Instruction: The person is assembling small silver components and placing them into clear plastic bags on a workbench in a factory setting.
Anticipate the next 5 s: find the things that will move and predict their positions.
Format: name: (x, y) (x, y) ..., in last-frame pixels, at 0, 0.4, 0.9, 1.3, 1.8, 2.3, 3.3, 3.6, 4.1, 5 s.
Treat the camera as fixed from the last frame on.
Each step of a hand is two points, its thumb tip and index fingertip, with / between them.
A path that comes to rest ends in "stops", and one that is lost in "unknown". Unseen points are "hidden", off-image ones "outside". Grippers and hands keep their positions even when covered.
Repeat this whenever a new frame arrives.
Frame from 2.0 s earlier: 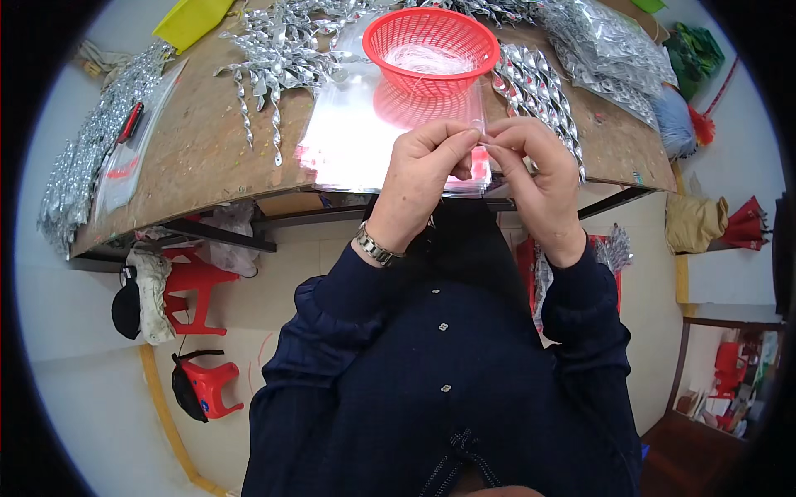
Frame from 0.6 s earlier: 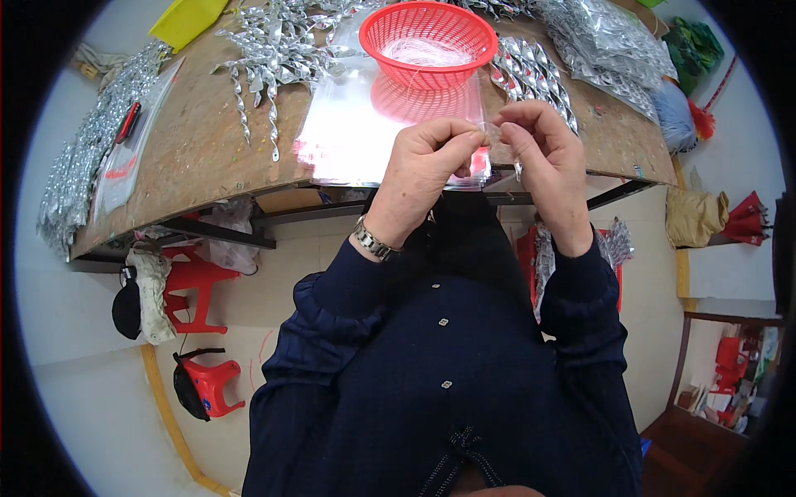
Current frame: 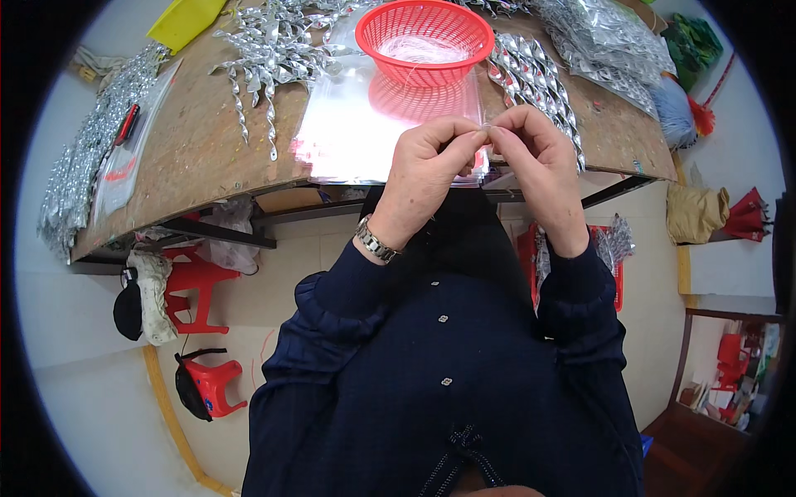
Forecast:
thin white string: (486, 129) (485, 131) (484, 131) (483, 132) (482, 134) (482, 136) (483, 139) (483, 139) (496, 137) (526, 149)
left hand: (479, 136)/(487, 137) (476, 136)/(486, 137) (475, 137)/(484, 137) (474, 137)/(485, 138) (474, 143)/(477, 145) (475, 140)/(483, 143) (472, 136)/(480, 139) (473, 138)/(481, 139) (469, 141)/(476, 148) (510, 158)/(518, 157)
right hand: (497, 132)/(494, 132) (494, 134)/(492, 133) (500, 139)/(500, 132) (497, 140)/(498, 133) (497, 139)/(498, 135) (496, 139)/(497, 138) (505, 133)/(483, 127) (496, 138)/(488, 131) (551, 117)/(536, 122) (579, 103)/(570, 116)

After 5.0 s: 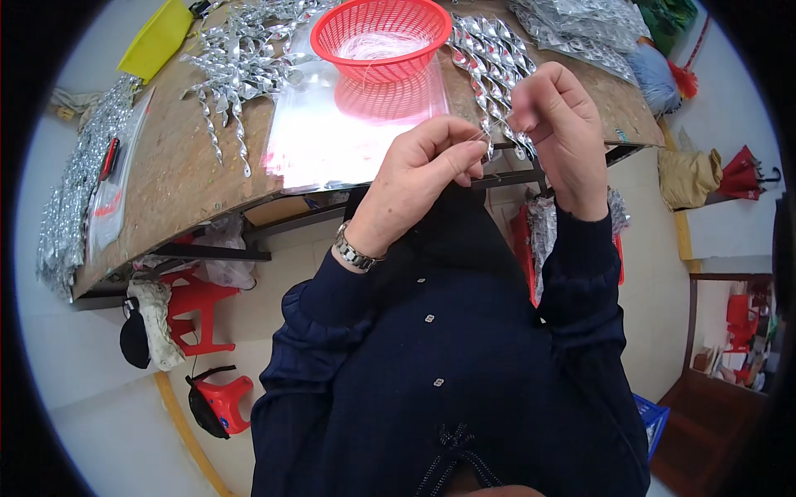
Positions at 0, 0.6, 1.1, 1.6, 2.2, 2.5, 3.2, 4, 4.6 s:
silver twisted spiral rod: hidden (415, 218) hidden hidden (416, 213) (411, 211) (412, 213) (408, 199) (468, 185)
thin white string: (493, 132) (495, 121) (499, 123) (502, 110) (490, 114) (491, 118) (476, 128) (450, 135) (457, 153)
left hand: (476, 143)/(486, 141) (461, 136)/(470, 139) (477, 135)/(487, 142) (495, 114)/(505, 119) (470, 127)/(479, 130) (453, 133)/(461, 136) (452, 138)/(460, 141) (424, 149)/(432, 127) (445, 98)/(456, 79)
right hand: (543, 75)/(535, 90) (577, 67)/(568, 77) (542, 61)/(536, 76) (523, 64)/(518, 80) (540, 65)/(536, 78) (571, 66)/(566, 78) (513, 121)/(514, 122) (501, 133)/(496, 135) (477, 187)/(477, 192)

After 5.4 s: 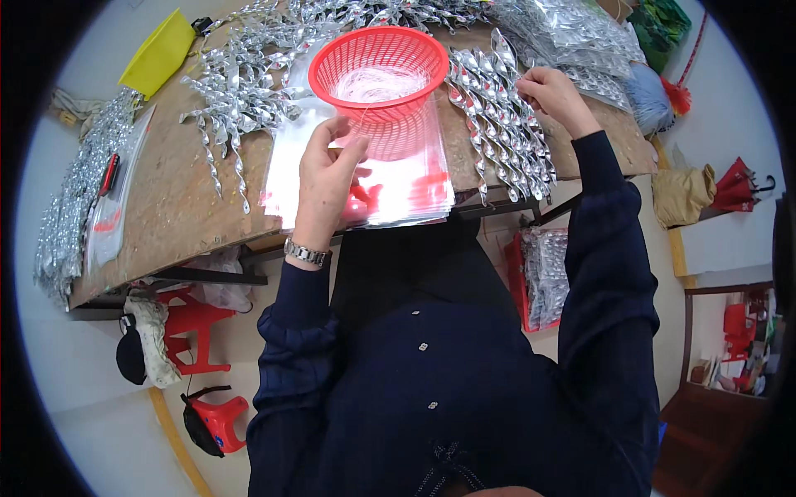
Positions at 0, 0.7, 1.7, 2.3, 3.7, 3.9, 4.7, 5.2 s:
silver twisted spiral rod: (238, 164) (238, 164) (238, 164) (233, 148) (374, 224) (381, 225) (374, 233) (378, 239)
thin white string: (361, 117) (365, 114) (397, 139) (418, 130) (407, 130) (403, 144) (418, 142) (416, 164)
left hand: (362, 138)/(348, 121) (370, 128)/(376, 133) (366, 180)/(373, 181) (245, 148)/(238, 135) (365, 262)/(360, 221) (391, 228)/(390, 186) (374, 204)/(389, 190) (377, 203)/(388, 186)
right hand: (517, 82)/(522, 92) (515, 76)/(522, 73) (412, 156)/(411, 148) (439, 157)/(439, 157) (435, 147)/(427, 144) (414, 173)/(410, 172) (439, 166)/(440, 168) (435, 182)/(439, 183)

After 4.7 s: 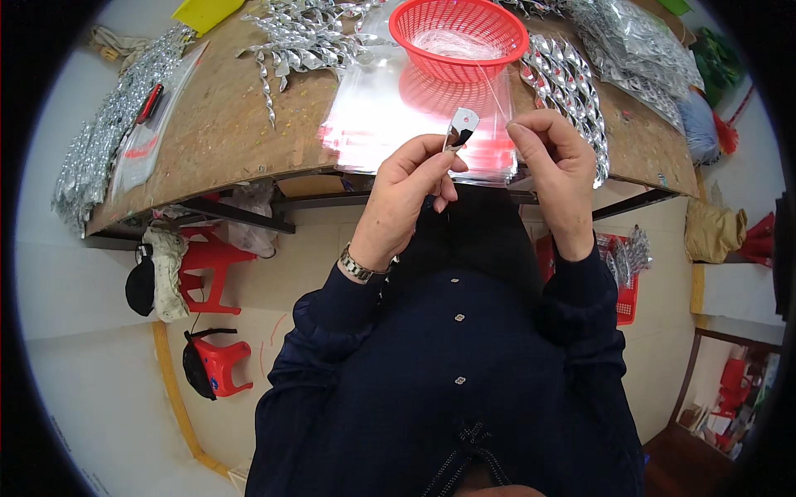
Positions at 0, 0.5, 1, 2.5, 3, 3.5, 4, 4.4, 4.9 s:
silver twisted spiral rod: (440, 180) (444, 187) (445, 192) (480, 195) (473, 194) (451, 192) (480, 205) (441, 200) (452, 196)
thin white string: (499, 102) (495, 121) (493, 124) (515, 146) (494, 165) (481, 166) (489, 181) (464, 187) (475, 177)
left hand: (444, 152)/(459, 144) (447, 152)/(459, 140) (450, 157)/(460, 143) (495, 167)/(504, 153) (478, 162)/(485, 159) (437, 141)/(445, 140) (448, 157)/(458, 163) (402, 111)/(419, 114) (428, 99)/(444, 106)
right hand: (514, 129)/(514, 132) (509, 143)/(512, 145) (508, 144)/(512, 147) (524, 155)/(520, 151) (506, 175)/(503, 172) (520, 188)/(521, 186) (528, 212)/(515, 203) (560, 208)/(552, 201) (550, 176)/(535, 150)

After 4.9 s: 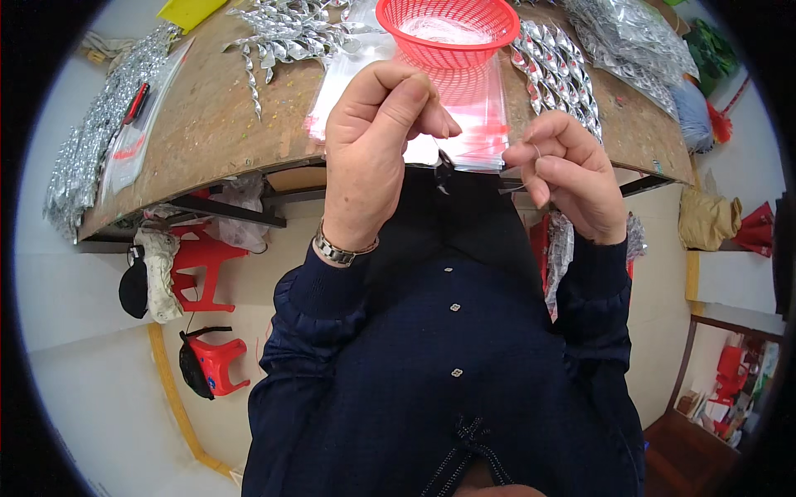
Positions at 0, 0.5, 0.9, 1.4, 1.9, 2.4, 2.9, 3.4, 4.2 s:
silver twisted spiral rod: (443, 180) (456, 173) (462, 202) (460, 210) (448, 202) (436, 204) (440, 210) (442, 213) (441, 220)
thin white string: (466, 162) (480, 151) (478, 177) (478, 176) (473, 165) (472, 152) (469, 153) (470, 154) (471, 177)
left hand: (416, 82)/(433, 89) (438, 90)/(451, 97) (458, 102)/(469, 89) (468, 117)/(473, 98) (475, 138)/(481, 142) (461, 125)/(471, 123) (459, 124)/(473, 124) (461, 126)/(472, 128) (474, 138)/(484, 140)
right hand: (544, 160)/(528, 133) (520, 129)/(517, 132) (497, 131)/(488, 118) (489, 137)/(481, 128) (497, 129)/(489, 124) (482, 146)/(474, 116) (479, 154)/(473, 119) (479, 158)/(475, 121) (518, 131)/(502, 103)

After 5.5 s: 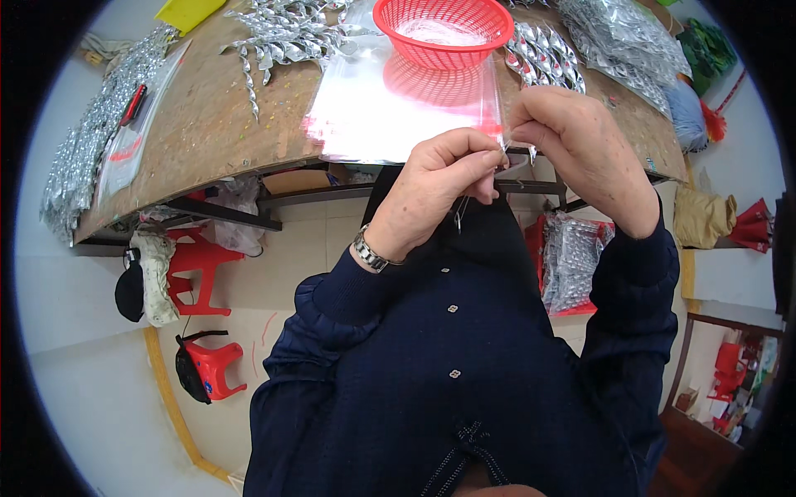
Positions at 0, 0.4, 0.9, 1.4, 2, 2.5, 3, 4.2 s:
silver twisted spiral rod: (458, 220) (450, 210) (458, 198) hidden hidden hidden hidden hidden
thin white string: (504, 147) (507, 147) (504, 133) (491, 145) (496, 159) stops
left hand: (491, 156)/(502, 156) (488, 157)/(496, 158) (479, 148)/(485, 149) (478, 150)/(484, 152) (484, 155)/(488, 161) (479, 156)/(486, 163) (482, 166)/(491, 174) (485, 165)/(491, 170)
right hand: (523, 128)/(529, 125) (531, 129)/(535, 132) (539, 133)/(531, 146) (510, 164)/(509, 167) (498, 183)/(501, 174) (510, 164)/(512, 162) (506, 160)/(506, 162) (499, 161)/(493, 160)

